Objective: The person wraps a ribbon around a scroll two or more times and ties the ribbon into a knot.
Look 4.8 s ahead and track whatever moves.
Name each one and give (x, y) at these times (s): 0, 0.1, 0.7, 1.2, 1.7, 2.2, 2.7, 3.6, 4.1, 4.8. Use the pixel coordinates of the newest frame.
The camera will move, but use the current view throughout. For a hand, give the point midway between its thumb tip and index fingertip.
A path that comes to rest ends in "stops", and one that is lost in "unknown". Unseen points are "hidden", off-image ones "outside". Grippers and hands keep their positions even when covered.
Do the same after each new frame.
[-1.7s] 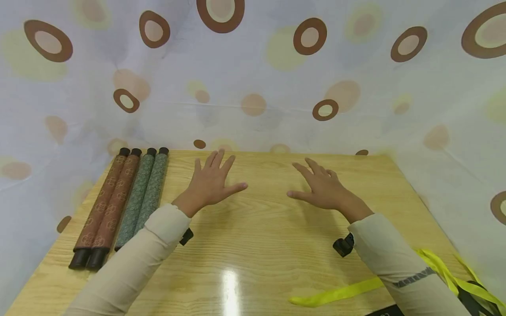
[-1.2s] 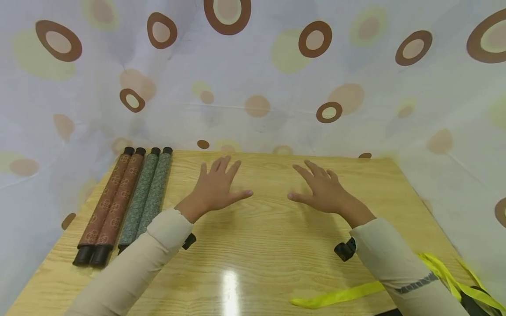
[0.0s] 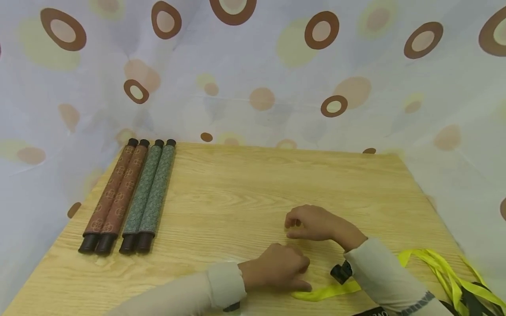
yellow satin ribbon: (431, 260) (431, 260) (429, 260) (406, 279) (280, 242) (326, 241) (313, 222) (330, 226) stops
left hand: (306, 276) (312, 282) (307, 274) (259, 244) (215, 229) (184, 216) (172, 213) (171, 214) (164, 185) (171, 181)
right hand: (291, 230) (291, 230) (294, 230) (290, 250) (290, 239) (298, 228) (318, 224) (352, 226) (355, 219) (361, 227)

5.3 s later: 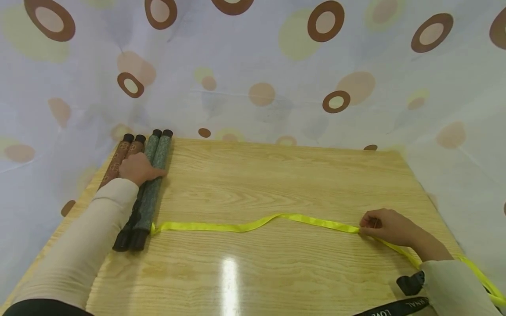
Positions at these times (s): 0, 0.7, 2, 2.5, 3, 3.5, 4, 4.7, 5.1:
green patterned scroll: (149, 187) (169, 186) (211, 197) (227, 201) (242, 207) (259, 218) (271, 228) stops
left hand: (168, 174) (189, 171) (230, 180) (240, 171) (255, 176) (271, 186) (282, 197) (278, 202) (226, 219)

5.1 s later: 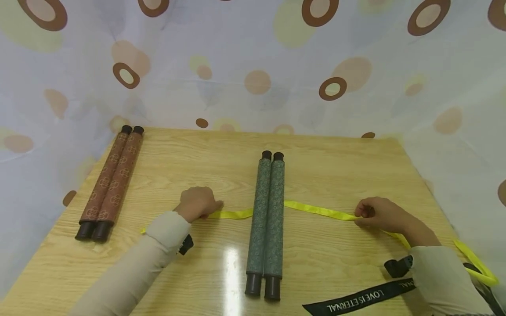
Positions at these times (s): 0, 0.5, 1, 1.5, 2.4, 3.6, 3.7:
yellow satin ribbon: (321, 211) (320, 211) (306, 208) (292, 209) (285, 206) stops
left hand: (224, 208) (216, 207) (207, 187) (193, 171) (187, 143) (250, 111) (253, 110)
right hand: (355, 218) (357, 220) (357, 215) (361, 213) (367, 156) (318, 105) (310, 105)

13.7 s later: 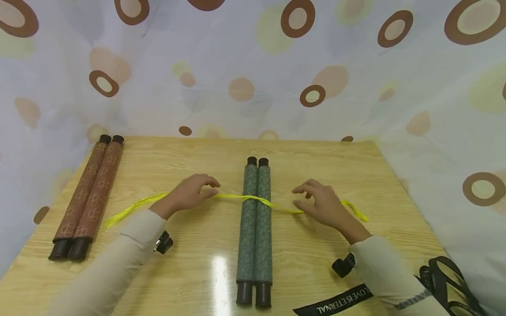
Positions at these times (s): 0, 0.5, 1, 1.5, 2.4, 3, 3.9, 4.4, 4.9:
left hand: (223, 188) (229, 197) (220, 187) (236, 175) (239, 182) (244, 186) (245, 182) (233, 193) (252, 196)
right hand: (300, 195) (289, 208) (292, 208) (303, 204) (312, 172) (241, 152) (259, 178) (265, 177) (267, 174)

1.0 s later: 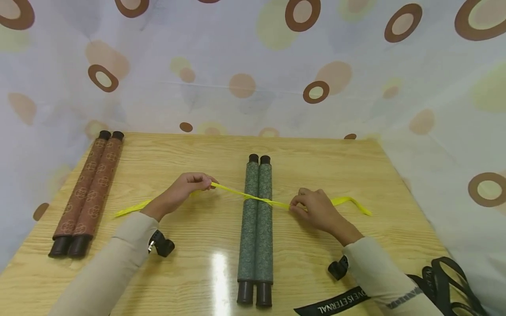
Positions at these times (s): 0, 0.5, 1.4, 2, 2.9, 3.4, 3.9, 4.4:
yellow satin ribbon: (257, 198) (257, 198) (255, 197) (250, 192) (249, 192) (251, 190) (252, 194) (256, 196)
left hand: (221, 185) (237, 173) (240, 180) (245, 185) (246, 181) (234, 191) (254, 195) (266, 215)
right hand: (294, 207) (305, 203) (314, 171) (242, 150) (260, 176) (267, 175) stops

